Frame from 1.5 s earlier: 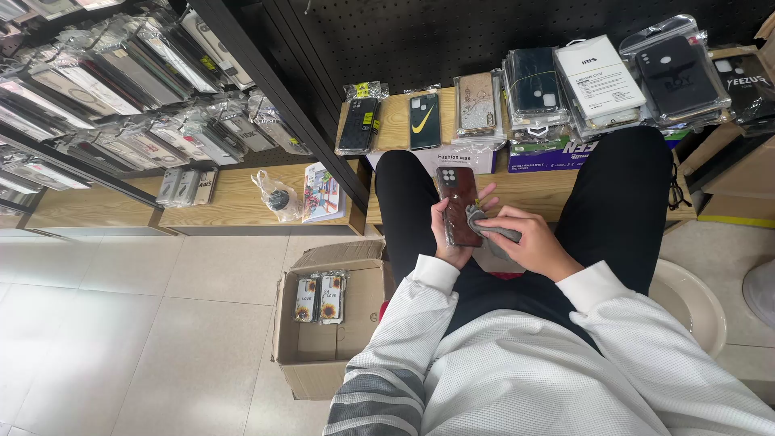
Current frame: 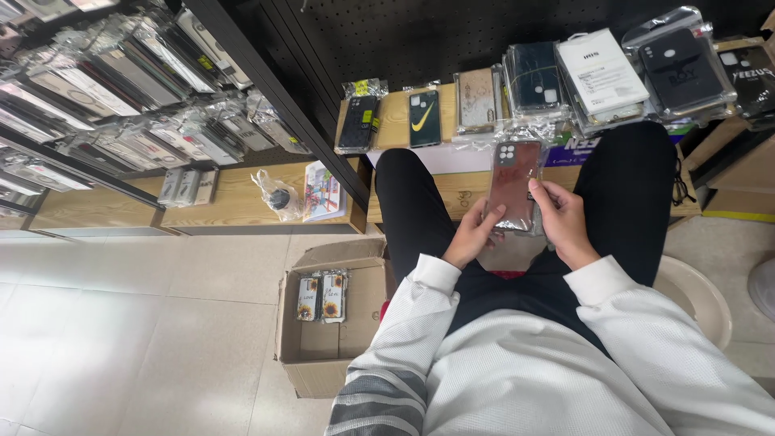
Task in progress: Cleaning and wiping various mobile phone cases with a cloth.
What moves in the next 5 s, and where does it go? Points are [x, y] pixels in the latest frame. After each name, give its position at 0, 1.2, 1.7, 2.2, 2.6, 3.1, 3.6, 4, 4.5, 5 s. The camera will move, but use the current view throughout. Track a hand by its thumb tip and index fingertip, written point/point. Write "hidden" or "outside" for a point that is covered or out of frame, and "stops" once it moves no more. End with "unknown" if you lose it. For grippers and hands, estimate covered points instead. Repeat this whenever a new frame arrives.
reddish-brown phone case in plastic bag: [513, 184] [422, 113] stops
black phone case in bag with yellow labels: [358, 121] [358, 121] [358, 121] [358, 121] [361, 121] [362, 121] [360, 118] [405, 137] [484, 200] [492, 203]
grey cleaning cloth: [540, 208] [531, 212] [531, 213] [530, 215] [527, 216] [526, 215] [525, 214] [528, 208] stops
left hand: [506, 207]/[504, 210] [418, 128]/[403, 122] [445, 145]/[415, 120] [409, 124]/[385, 116] [373, 147]/[341, 140] [375, 138]/[339, 134] [356, 117]/[345, 126] [435, 152]/[423, 139] [488, 228]/[486, 213] [492, 236]/[496, 217]
right hand: [529, 184]/[526, 184] [521, 198]/[533, 185] [521, 199]/[532, 186] [519, 200]/[530, 187] [517, 201]/[529, 189] [515, 203]/[528, 189] [514, 200]/[526, 187] [521, 193]/[530, 184] [521, 195]/[523, 180] [514, 200]/[520, 188]

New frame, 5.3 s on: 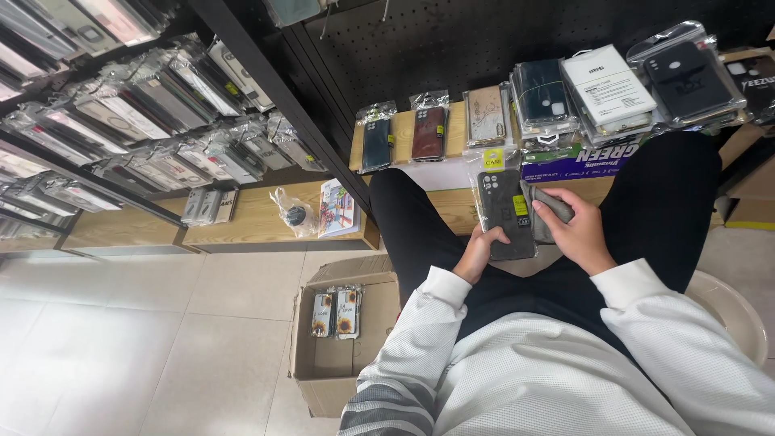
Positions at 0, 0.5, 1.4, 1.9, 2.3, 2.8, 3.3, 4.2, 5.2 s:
grey cleaning cloth: [549, 212] [543, 214] [516, 227] [512, 233] [536, 215] [530, 223] [529, 226] [520, 228] [538, 215]
left hand: [507, 238]/[507, 223] [483, 204]/[487, 203] [469, 200]/[489, 200] [466, 200]/[490, 202] [509, 202]/[507, 197] [501, 206]/[498, 205] [499, 199]/[519, 211] [471, 196]/[497, 202] [511, 205]/[504, 211]
right hand: [533, 206]/[538, 194] [531, 205]/[532, 194] [509, 227]/[499, 223] [505, 236]/[495, 231] [528, 211]/[520, 201] [522, 220]/[513, 211] [519, 220]/[510, 213] [513, 225]/[506, 220] [532, 208]/[528, 200]

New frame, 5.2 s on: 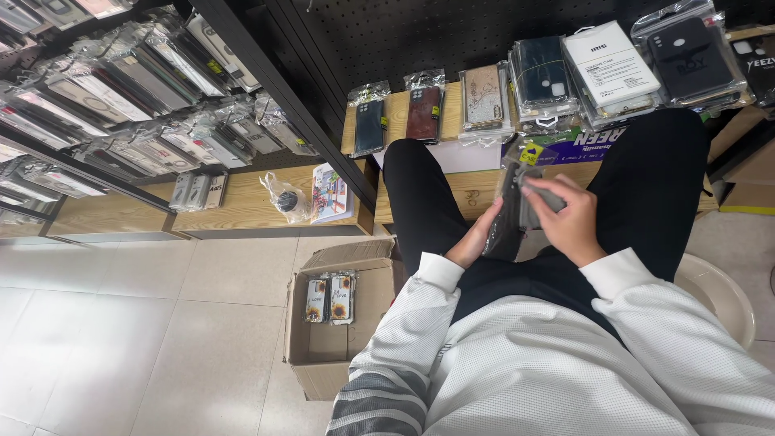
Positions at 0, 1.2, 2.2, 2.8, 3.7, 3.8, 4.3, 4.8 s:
black phone case in bag with yellow labels: [510, 208] [473, 193] [508, 209] [512, 210] [508, 209] [504, 207] [505, 208] [473, 191]
grey cleaning cloth: [536, 200] [506, 233] [552, 191] [535, 201] [550, 190] [543, 196] [549, 187] [517, 227]
left hand: [509, 190]/[501, 195] [450, 179]/[487, 181] [501, 217]/[510, 214] [504, 220]/[518, 208] [494, 211]/[501, 216] [489, 208]/[497, 214] [487, 203]/[500, 210] [456, 189]/[473, 189]
right hand: [530, 193]/[527, 184] [496, 230]/[490, 225] [538, 181]/[538, 173] [524, 196]/[518, 186] [537, 185]/[534, 176] [529, 195]/[526, 185] [537, 186]/[536, 177] [506, 223]/[499, 213]

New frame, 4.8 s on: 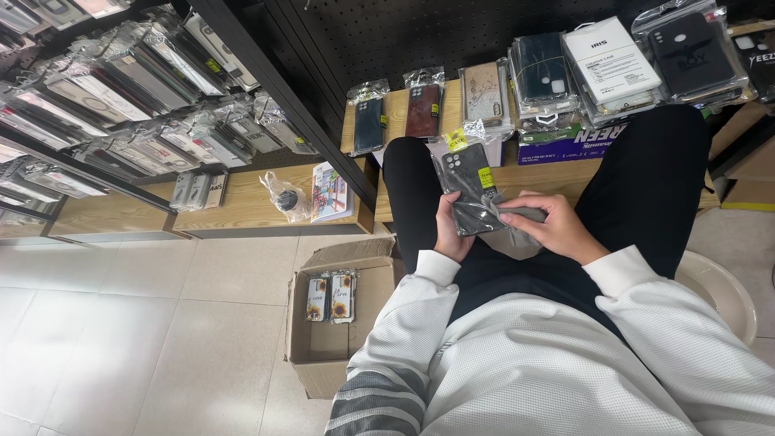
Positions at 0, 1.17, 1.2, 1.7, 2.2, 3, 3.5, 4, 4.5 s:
black phone case in bag with yellow labels: [472, 189] [501, 203] [502, 203] [497, 197] [508, 209] [489, 196] [501, 205] [481, 193] [489, 184]
grey cleaning cloth: [517, 225] [521, 215] [521, 214] [509, 225] [534, 198] [509, 224] [525, 208] [507, 229] [517, 205]
left hand: [456, 187]/[473, 187] [486, 188]/[511, 198] [483, 184]/[513, 198] [465, 188]/[507, 201] [477, 191]/[517, 209] [460, 182]/[488, 185] [497, 200]/[510, 197] [480, 187]/[473, 168] [481, 187]/[485, 179]
right hand: [505, 220]/[499, 211] [512, 205]/[502, 197] [513, 204]/[503, 196] [502, 217]/[490, 211] [525, 194]/[518, 185] [502, 217]/[491, 212] [517, 200]/[508, 191] [501, 222]/[490, 216] [515, 205]/[503, 198]

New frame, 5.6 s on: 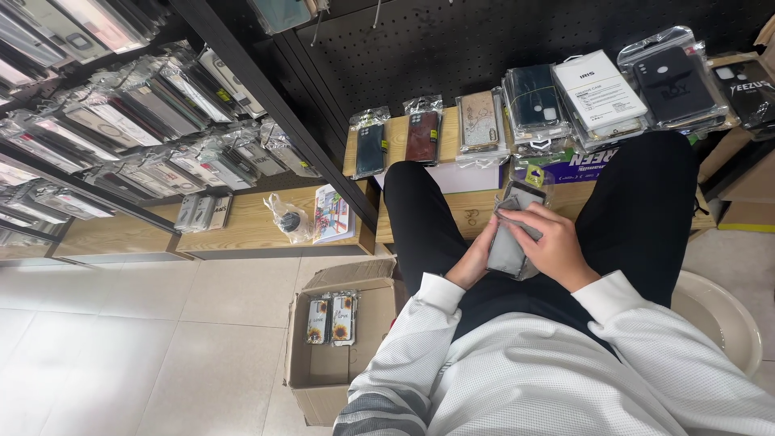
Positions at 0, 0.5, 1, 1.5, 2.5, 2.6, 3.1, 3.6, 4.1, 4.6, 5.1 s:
black phone case in bag with yellow labels: [515, 226] [499, 219] [506, 222] [510, 227] [511, 229] [513, 230] [504, 225] [499, 222] [481, 212] [483, 211] [504, 225]
grey cleaning cloth: [519, 223] [498, 249] [522, 237] [532, 217] [533, 208] [537, 209] [530, 211] [522, 222] [509, 239] [514, 237] [546, 210]
left hand: [500, 221]/[509, 211] [454, 210]/[496, 205] [464, 214]/[501, 205] [471, 215]/[510, 210] [471, 212]/[507, 211] [474, 214]/[511, 212] [470, 209]/[503, 203] [464, 211]/[493, 203] [450, 204]/[464, 196] [452, 206]/[471, 197] [483, 209]/[509, 207]
right hand: [510, 221]/[502, 215] [493, 247]/[483, 246] [510, 227]/[499, 222] [517, 217]/[509, 209] [523, 214]/[511, 207] [530, 208]/[515, 200] [524, 214]/[512, 205] [517, 220]/[506, 214] [504, 238]/[493, 234] [507, 234]/[497, 229] [535, 203]/[529, 195]

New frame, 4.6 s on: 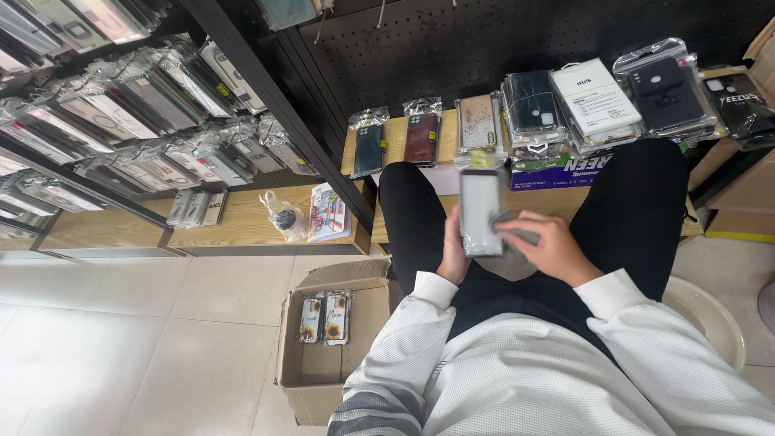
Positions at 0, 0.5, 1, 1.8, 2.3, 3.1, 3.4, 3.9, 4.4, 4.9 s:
black phone case in bag with yellow labels: [482, 212] [503, 225] [510, 231] [509, 232] [505, 226] [499, 222] [477, 213] [504, 227] [513, 232] [506, 226]
grey cleaning cloth: [513, 237] [544, 212] [540, 215] [540, 214] [524, 232] [531, 221] [513, 233] [549, 207] [549, 206] [526, 226]
left hand: [453, 206]/[470, 198] [483, 209]/[509, 208] [489, 213]/[512, 216] [471, 213]/[513, 215] [470, 210]/[505, 207] [460, 207]/[498, 203] [441, 205]/[464, 199] [472, 209]/[506, 209] [482, 215]/[515, 217] [473, 213]/[510, 212]
right hand: [507, 234]/[496, 229] [535, 204]/[529, 196] [528, 210]/[519, 202] [528, 212]/[518, 203] [517, 222]/[506, 215] [524, 216]/[513, 209] [506, 233]/[497, 228] [538, 199]/[533, 192] [535, 199]/[532, 192] [516, 219]/[506, 212]

